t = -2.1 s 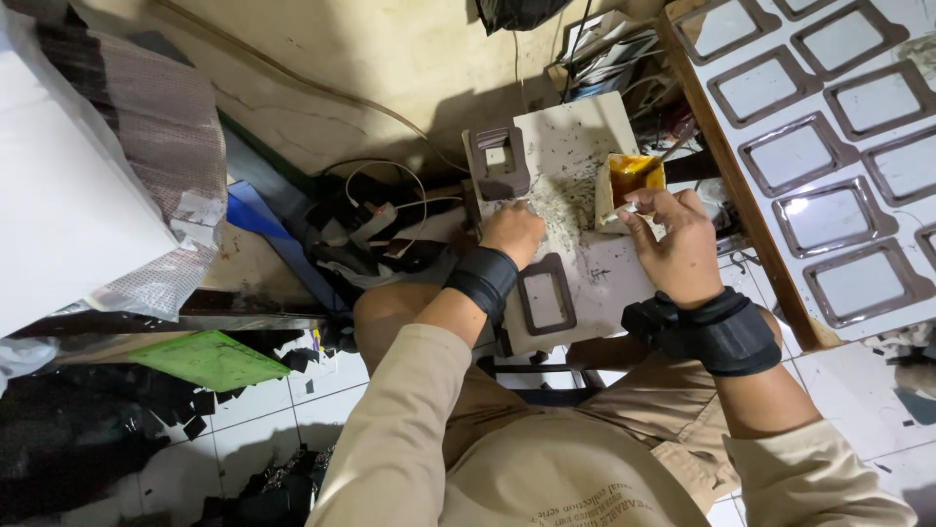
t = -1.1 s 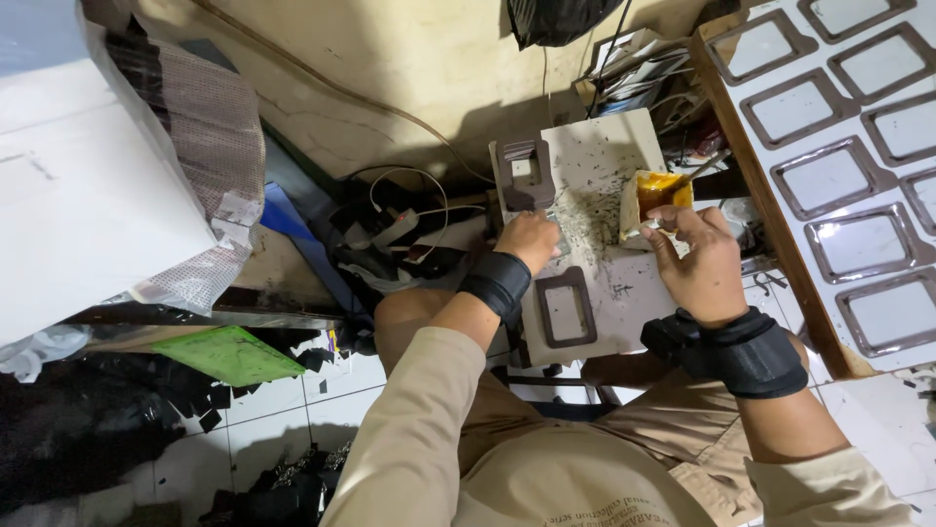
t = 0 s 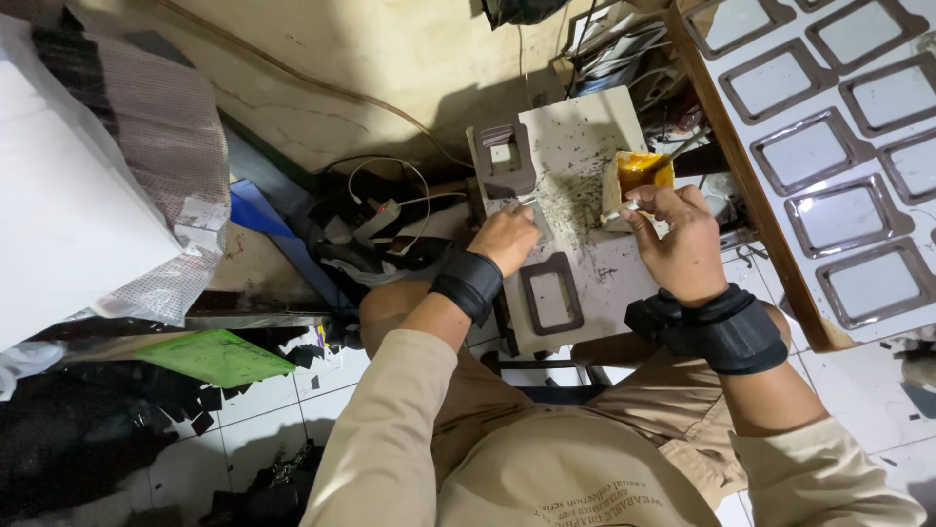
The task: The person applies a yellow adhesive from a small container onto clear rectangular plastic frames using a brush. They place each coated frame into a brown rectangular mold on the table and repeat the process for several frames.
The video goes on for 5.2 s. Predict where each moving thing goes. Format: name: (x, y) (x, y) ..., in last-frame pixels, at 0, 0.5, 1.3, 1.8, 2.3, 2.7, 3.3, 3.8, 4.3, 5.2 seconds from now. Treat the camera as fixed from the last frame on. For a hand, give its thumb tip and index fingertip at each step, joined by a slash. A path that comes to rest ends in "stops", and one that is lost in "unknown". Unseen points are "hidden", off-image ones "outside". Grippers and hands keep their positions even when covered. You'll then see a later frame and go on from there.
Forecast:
small white glue brush: (620, 211) (619, 213) (616, 214) (621, 210) (617, 213) (616, 213) (650, 183) (634, 187) (644, 194) (622, 199)
clear rectangular plastic sheet: hidden (532, 229) (527, 233) (527, 234) (527, 233) (529, 228) (527, 222) (545, 214) (552, 228) (581, 239)
left hand: (534, 247)/(527, 242) (537, 236)/(529, 244) (522, 258)/(504, 237) (518, 260)/(502, 233) (521, 260)/(500, 230) (519, 254)/(505, 228) (518, 233)/(521, 218) (538, 222)/(541, 206) (548, 231)/(558, 217) (582, 261)/(592, 249)
right hand: (624, 213)/(635, 201) (622, 217)/(630, 202) (624, 217)/(630, 203) (627, 215)/(634, 200) (624, 216)/(630, 203) (619, 218)/(625, 204) (658, 186)/(666, 169) (637, 190)/(635, 179) (642, 195)/(641, 177) (627, 212)/(625, 185)

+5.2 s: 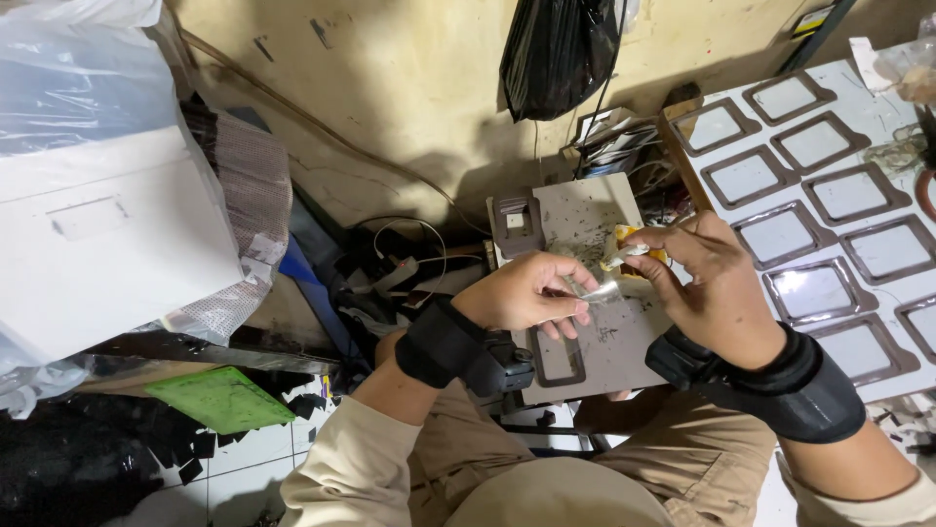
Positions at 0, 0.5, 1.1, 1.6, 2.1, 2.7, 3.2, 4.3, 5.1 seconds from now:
small white glue brush: (624, 255) (628, 268) (644, 277) (642, 244) (630, 258) (625, 262) (621, 270) (664, 253) (643, 251)
clear rectangular plastic sheet: (588, 288) (589, 282) (572, 279) (584, 275) (583, 269) (580, 269) (577, 267) (540, 236) (541, 251)
left hand: (588, 308)/(597, 299) (582, 300)/(594, 293) (562, 279)/(564, 270) (576, 284)/(563, 276) (578, 275)/(566, 264) (580, 275)/(569, 264) (578, 266)/(567, 257) (547, 236)/(552, 225) (540, 246)/(529, 237)
right hand: (629, 266)/(627, 243) (637, 278)/(631, 253) (648, 288)/(651, 260) (645, 254)/(654, 229) (641, 267)/(641, 247) (636, 267)/(640, 247) (632, 277)/(633, 255) (665, 264)/(668, 251) (647, 257)/(645, 244)

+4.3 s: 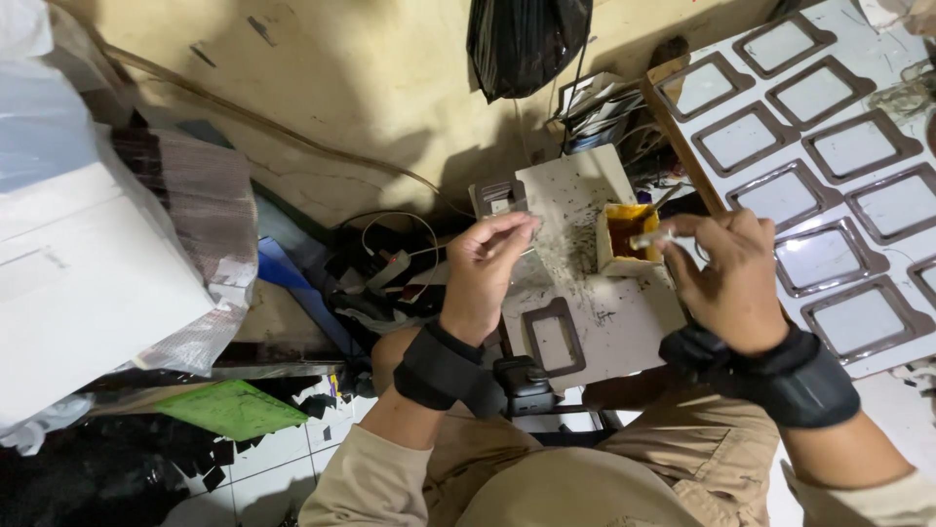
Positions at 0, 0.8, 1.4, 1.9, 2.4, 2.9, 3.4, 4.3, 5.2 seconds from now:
small white glue brush: (652, 237) (634, 231) (636, 226) (602, 239) (609, 265) (628, 265) (619, 238) (605, 280) (616, 268)
clear rectangular plastic sheet: (521, 234) (526, 246) (556, 256) (567, 265) (559, 270) (555, 272) (562, 271) (556, 264) (551, 258)
left hand: (527, 234)/(532, 221) (524, 241)/(512, 232) (557, 284)/(564, 258) (566, 305)/(574, 274) (559, 307)/(567, 273) (546, 281)/(538, 269) (562, 288)/(545, 276) (564, 270)/(548, 254) (551, 264)/(532, 263)
right hand: (654, 249)/(657, 235) (639, 237)/(636, 224) (646, 227)/(646, 210) (607, 250)/(606, 223) (610, 275)/(610, 251) (633, 281)/(633, 251) (621, 249)/(636, 227) (620, 283)/(618, 273) (624, 272)/(629, 263)

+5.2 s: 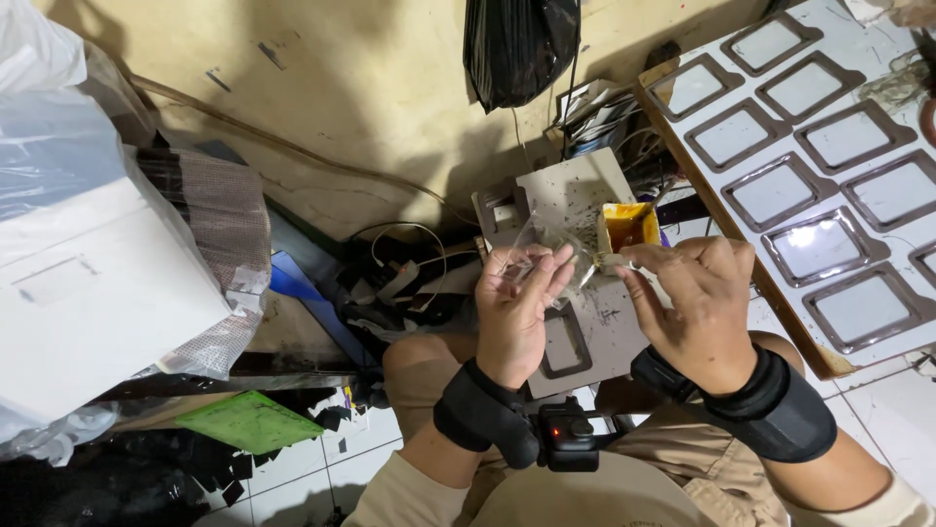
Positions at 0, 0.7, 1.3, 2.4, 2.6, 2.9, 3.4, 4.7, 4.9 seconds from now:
small white glue brush: (616, 261) (593, 285) (612, 313) (667, 267) (652, 275) (652, 282) hidden hidden (656, 278)
clear rectangular plastic sheet: (553, 255) (549, 250) (549, 248) (525, 272) (524, 271) (537, 272) (577, 285) (576, 314) (567, 318)
left hand: (553, 260)/(534, 260) (556, 249)/(540, 250) (543, 256)/(533, 254) (528, 268)/(515, 266) (531, 272)/(521, 269) (535, 277)/(525, 272) (568, 299)/(562, 286) (546, 326)/(548, 321) (539, 327)/(542, 320)
right hand: (623, 264)/(627, 255) (609, 293)/(604, 284) (626, 330)/(613, 316) (668, 298)/(664, 292) (660, 308)/(655, 292) (651, 302)/(651, 291) (598, 300)/(597, 293) (584, 316)/(599, 285) (587, 313)/(596, 304)

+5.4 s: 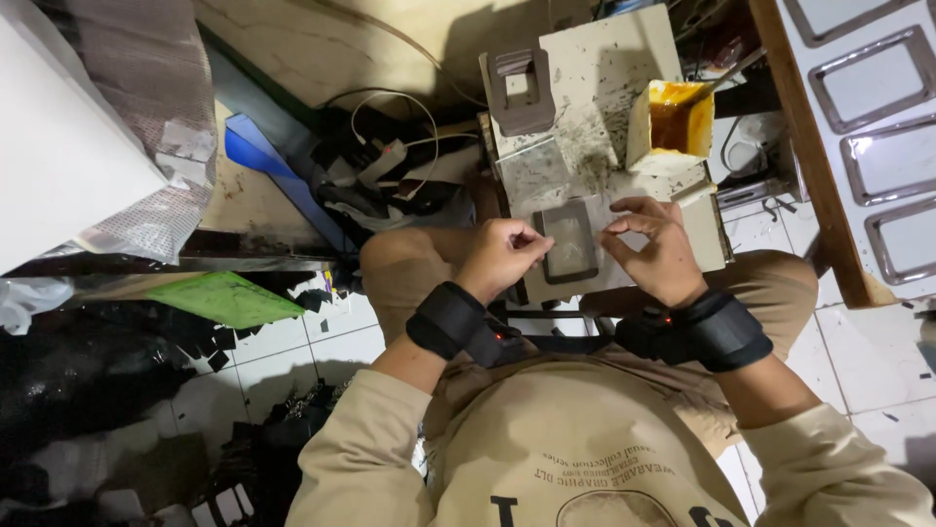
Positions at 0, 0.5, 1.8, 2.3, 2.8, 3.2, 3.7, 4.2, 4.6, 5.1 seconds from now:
left hand: (550, 242)/(545, 243) (544, 249)/(540, 252) (545, 255)/(540, 254) (548, 256)/(543, 254) (548, 257)/(542, 255) (547, 258)/(540, 259) (545, 257)/(539, 257) (544, 257)/(539, 259) (547, 259)/(537, 260) (548, 259)/(530, 252)
right hand: (598, 240)/(602, 235) (593, 249)/(600, 246) (593, 251)/(602, 249) (595, 252)/(603, 250) (595, 253)/(603, 250) (594, 253)/(604, 251) (590, 251)/(603, 248) (591, 252)/(604, 249) (594, 254)/(609, 242) (601, 249)/(620, 218)

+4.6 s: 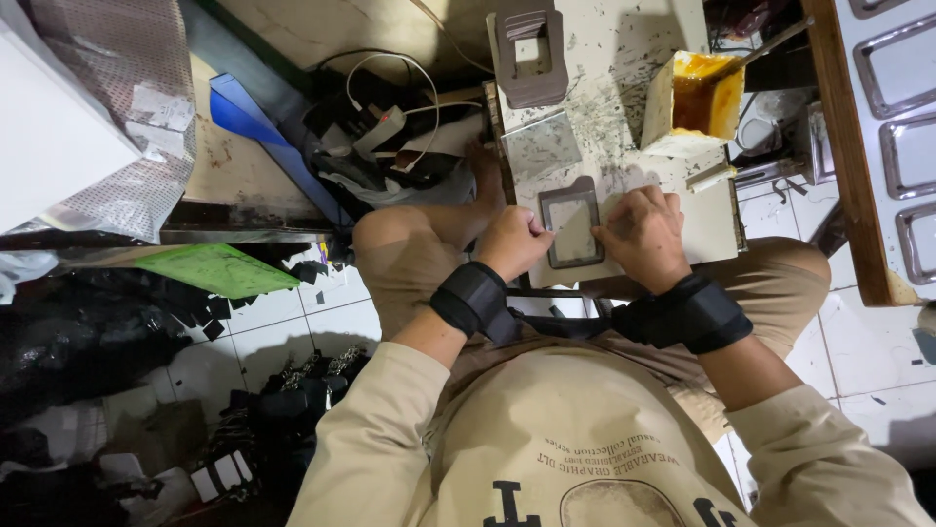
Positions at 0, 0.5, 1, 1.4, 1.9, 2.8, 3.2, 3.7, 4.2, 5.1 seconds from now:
left hand: (551, 239)/(541, 239) (552, 239)/(534, 231) (548, 212)/(546, 197) (557, 205)/(546, 195) (549, 199)/(546, 201) (547, 201)/(549, 203) (563, 237)/(551, 203) (560, 258)/(547, 204) stops
right hand: (600, 234)/(616, 222) (607, 229)/(629, 197) (580, 209)/(612, 174) (566, 207)/(606, 174) (578, 201)/(623, 174) (606, 211)/(605, 196) (607, 237)/(607, 194) (606, 256)/(603, 187) (567, 261)/(589, 176) (584, 255)/(612, 172)

